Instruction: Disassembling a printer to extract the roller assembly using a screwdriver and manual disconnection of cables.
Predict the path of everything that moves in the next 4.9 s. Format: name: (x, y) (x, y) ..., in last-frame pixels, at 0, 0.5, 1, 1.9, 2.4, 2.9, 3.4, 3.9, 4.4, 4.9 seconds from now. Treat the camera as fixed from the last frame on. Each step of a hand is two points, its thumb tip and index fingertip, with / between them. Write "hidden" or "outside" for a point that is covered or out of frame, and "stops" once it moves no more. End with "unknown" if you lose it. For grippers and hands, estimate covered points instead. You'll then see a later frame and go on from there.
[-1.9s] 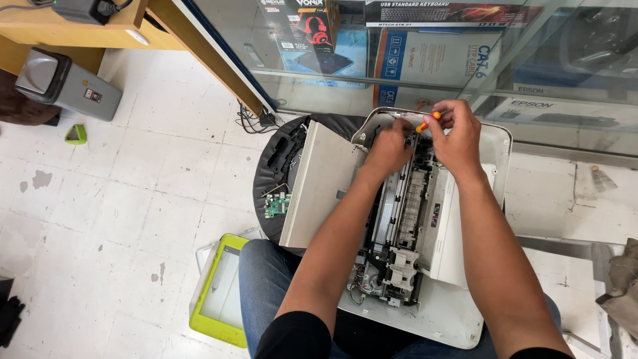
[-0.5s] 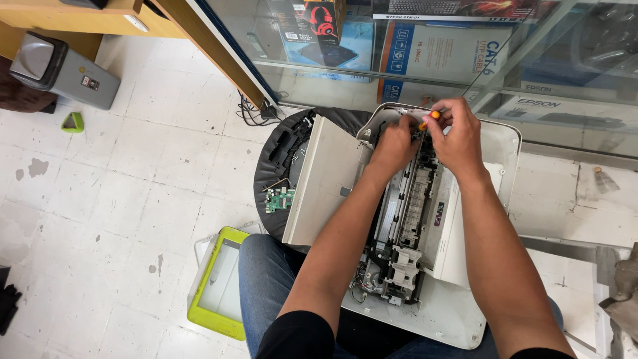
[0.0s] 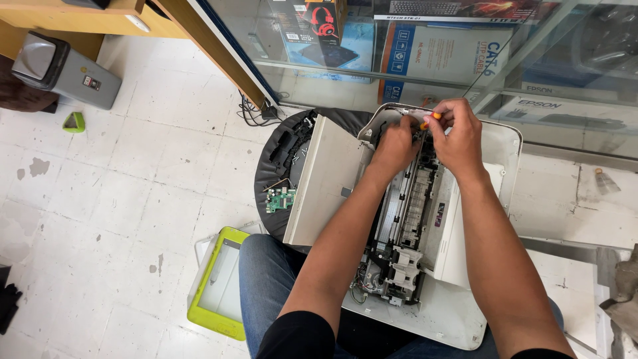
red and yellow screwdriver: (430, 121) (428, 121) (428, 120) (428, 120) (426, 120) (423, 122) (428, 119) (433, 119) (418, 160) (408, 332)
left hand: (420, 144)/(414, 125) (421, 143)/(414, 124) (418, 144)/(414, 125) (419, 137)/(412, 126) (417, 131)/(406, 127) (414, 131)/(403, 126) (423, 132)/(404, 116) (419, 137)/(401, 111) (401, 169)/(392, 165) (370, 312)/(347, 326)
right hand: (428, 114)/(440, 111) (427, 113)/(440, 115) (428, 121)/(428, 109) (423, 123)/(426, 107) (424, 127)/(422, 109) (423, 127)/(424, 113) (427, 124)/(431, 109) (433, 119)/(440, 103) (420, 167)/(420, 147) (415, 352)/(427, 347)

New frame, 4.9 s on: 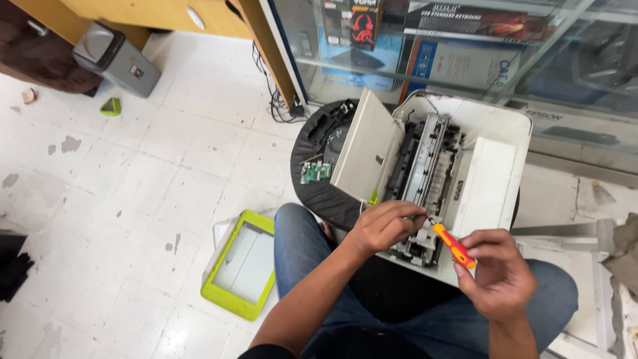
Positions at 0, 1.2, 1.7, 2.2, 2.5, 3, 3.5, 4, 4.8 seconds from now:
red and yellow screwdriver: (452, 244) (432, 270) (459, 257) (458, 259) (461, 257) (480, 237) (466, 247) (457, 248) (459, 250)
left hand: (426, 217)/(406, 228) (384, 260)/(375, 260) (331, 202)/(324, 202) (340, 178)/(335, 175) (340, 180)/(335, 176) (354, 200)/(348, 201) (439, 174)/(424, 148) (435, 174)/(422, 144) (420, 129)/(418, 126)
right hand: (457, 262)/(469, 252) (403, 261)/(402, 256) (434, 241)/(440, 239) (432, 242)/(435, 241) (437, 241)/(439, 241) (469, 235)/(468, 235) (456, 241)/(455, 247) (447, 245)/(447, 249) (449, 248)/(447, 246)

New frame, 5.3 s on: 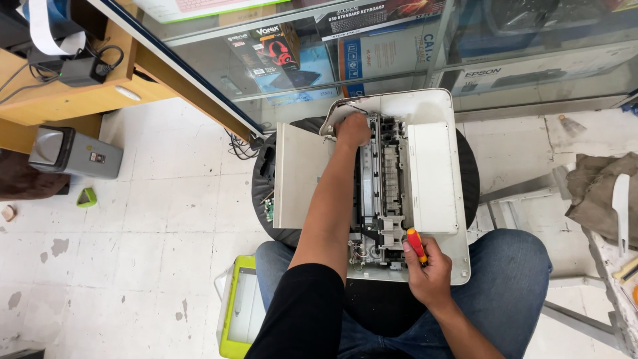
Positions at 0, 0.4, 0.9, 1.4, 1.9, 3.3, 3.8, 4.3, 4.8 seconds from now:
left hand: (359, 132)/(363, 133) (355, 132)/(358, 131) (363, 122)/(357, 125) (357, 124)/(356, 128) (366, 122)/(353, 128) (372, 119)/(360, 122) (373, 122)/(352, 119) stops

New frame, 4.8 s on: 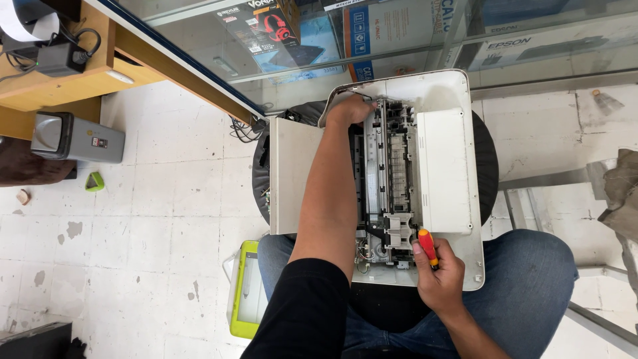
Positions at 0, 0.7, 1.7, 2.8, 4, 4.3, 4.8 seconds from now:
red and yellow screwdriver: (428, 247) (428, 247) (428, 248) (431, 247) (432, 250) (393, 233) (398, 185)
gray printer cartridge carriage: (399, 231) (399, 231) (399, 231) (399, 231) (399, 231) (392, 236) (393, 185)
left hand: (377, 102)/(359, 98) (377, 106)/(363, 108) (365, 107)/(371, 116) (370, 101)/(364, 105) (401, 185)/(367, 153) (400, 184)/(374, 159) (365, 230)/(362, 212)
right hand: (416, 248)/(417, 251) (417, 248)/(418, 253) (417, 249)/(419, 253) (418, 246)/(419, 247) (414, 250)/(426, 262) (402, 256)/(409, 233) (399, 204)/(411, 192)

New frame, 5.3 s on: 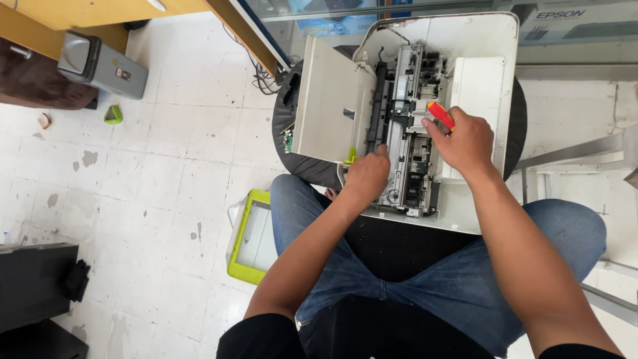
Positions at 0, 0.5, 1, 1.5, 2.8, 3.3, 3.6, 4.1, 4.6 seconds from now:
red and yellow screwdriver: (441, 116) (442, 115) (441, 116) (441, 116) (444, 129) (419, 144) (397, 171) (391, 184) (394, 185)
opened white printer: (425, 120) (424, 118) (424, 118) (425, 117) (415, 115) (419, 120) (416, 118) (400, 115) (399, 115)
left hand: (382, 171)/(380, 153) (382, 172)/(381, 150) (385, 172)/(381, 159) (380, 176)/(381, 169) (368, 193)/(372, 198) (394, 197)/(385, 195) (381, 197)/(375, 203) stops
right hand: (427, 123)/(446, 133) (427, 120)/(446, 133) (428, 122)/(447, 134) (426, 121)/(448, 134) (443, 143)/(439, 134) (413, 152)/(405, 149) (397, 181)/(395, 160) (393, 191)/(387, 180) (395, 193)/(391, 182)

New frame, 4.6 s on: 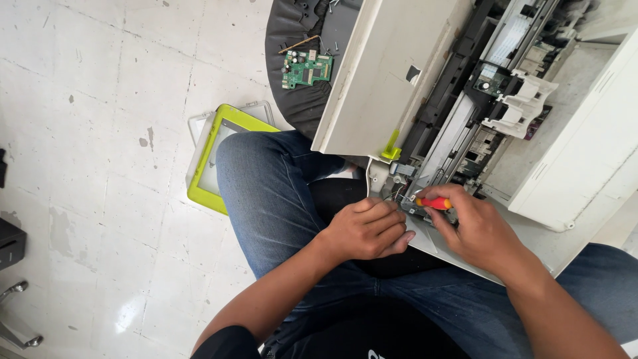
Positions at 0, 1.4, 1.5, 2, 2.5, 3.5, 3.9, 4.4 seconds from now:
red and yellow screwdriver: (433, 202) (409, 212) (415, 219) (415, 219) (415, 218) (420, 214) (416, 213) (415, 216)
opened white printer: (490, 115) (494, 117) (494, 118) (496, 119) (482, 122) (464, 112) (461, 108) (467, 119)
left hand: (414, 233)/(399, 230) (411, 239)/(407, 232) (412, 234)/(412, 226) (416, 227)/(422, 221) (418, 247)/(407, 202) (408, 245)/(388, 215) (406, 245)/(389, 216) (418, 224)/(413, 194)
right hand: (429, 213)/(431, 199) (419, 218)/(402, 208) (417, 220)/(408, 205) (416, 225)/(415, 203) (418, 230)/(422, 220) (425, 233)/(433, 219) (422, 232)/(427, 219) (414, 233)/(422, 222)

